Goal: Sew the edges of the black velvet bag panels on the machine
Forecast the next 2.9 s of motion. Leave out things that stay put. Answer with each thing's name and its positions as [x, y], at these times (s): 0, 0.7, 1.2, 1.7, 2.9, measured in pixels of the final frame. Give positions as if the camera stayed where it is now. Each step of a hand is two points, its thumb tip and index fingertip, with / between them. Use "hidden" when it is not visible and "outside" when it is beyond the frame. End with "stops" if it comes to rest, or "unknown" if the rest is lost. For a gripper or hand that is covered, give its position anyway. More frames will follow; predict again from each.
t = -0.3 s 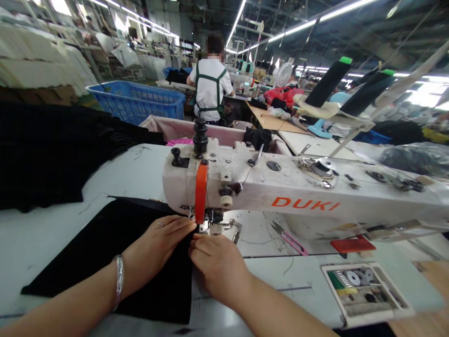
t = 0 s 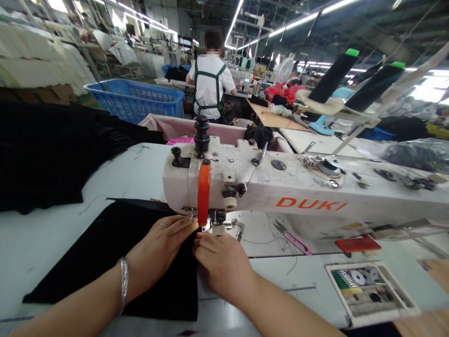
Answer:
black velvet zippered bag panel: [119, 251] [128, 255] [131, 254] [132, 251] [138, 223]
left hand: [181, 236]/[198, 227] [170, 306]/[191, 278] [169, 303]/[181, 279] [166, 304]/[198, 293] [182, 269]/[197, 273]
right hand: [200, 254]/[193, 262] [216, 233]/[219, 231] [192, 318]/[192, 317] [191, 322]/[192, 326] [199, 283]/[194, 279]

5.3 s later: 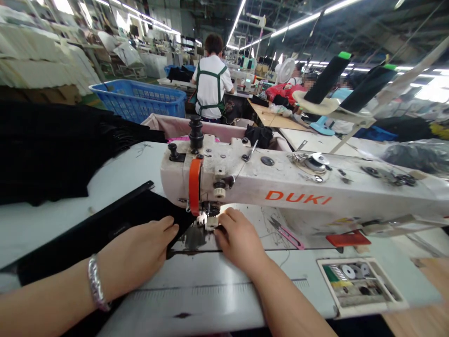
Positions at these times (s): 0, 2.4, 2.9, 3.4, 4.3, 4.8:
black velvet zippered bag panel: [105, 239] [137, 290] [136, 295] [135, 293] [131, 291] [141, 265]
right hand: [219, 228]/[216, 226] outside outside outside outside unknown

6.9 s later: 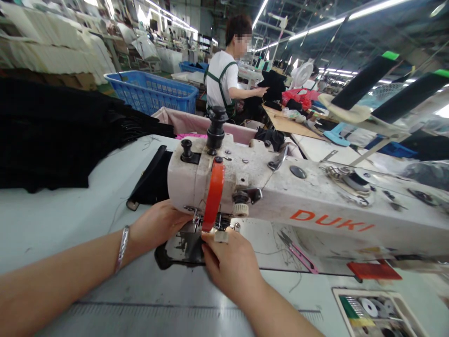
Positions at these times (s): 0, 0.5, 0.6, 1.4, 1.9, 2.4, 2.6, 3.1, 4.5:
black velvet zippered bag panel: [154, 183] [107, 238] [111, 277] [121, 257] [123, 274] [132, 237] [135, 221] [142, 194] [144, 196]
left hand: [188, 211]/[192, 215] [182, 236]/[196, 232] [182, 245]/[198, 235] [174, 295]/[201, 262] outside/[189, 297] [180, 281]/[196, 260] [184, 261]/[199, 248] [182, 238]/[194, 234] unknown
right hand: [209, 245]/[203, 241] [225, 233]/[219, 231] [223, 232]/[217, 231] [208, 311]/[196, 323] [206, 295]/[202, 308] [210, 266]/[193, 253] [214, 261]/[197, 240] [221, 239]/[213, 236] [208, 243]/[198, 239]

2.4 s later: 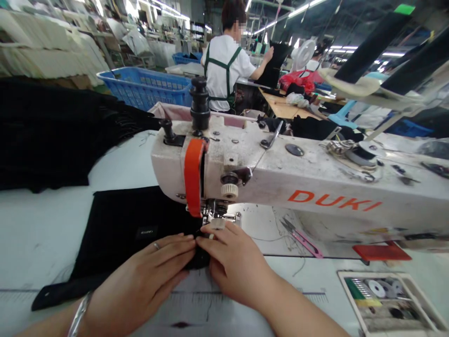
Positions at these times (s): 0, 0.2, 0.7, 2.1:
black velvet zippered bag panel: [133, 229] [135, 215] [140, 188] [142, 190]
left hand: [183, 269]/[199, 249] [187, 251]/[200, 238] [183, 229]/[195, 225] unknown
right hand: [212, 254]/[195, 243] [216, 249]/[199, 231] [222, 228]/[214, 225] [210, 232]/[199, 230]

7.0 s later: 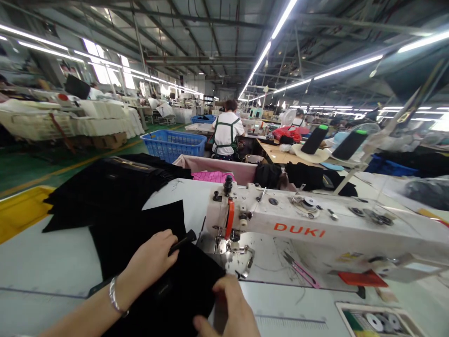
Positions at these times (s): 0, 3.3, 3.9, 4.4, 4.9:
black velvet zippered bag panel: [158, 276] [129, 334] [161, 264] stops
left hand: [177, 252]/[177, 253] [167, 277]/[163, 282] [214, 240]/[214, 242] [200, 256]/[215, 253] [205, 255]/[216, 251]
right hand: [211, 316]/[214, 280] [175, 328]/outside [216, 270]/[210, 264] [215, 275]/[210, 266] [216, 274]/[210, 271]

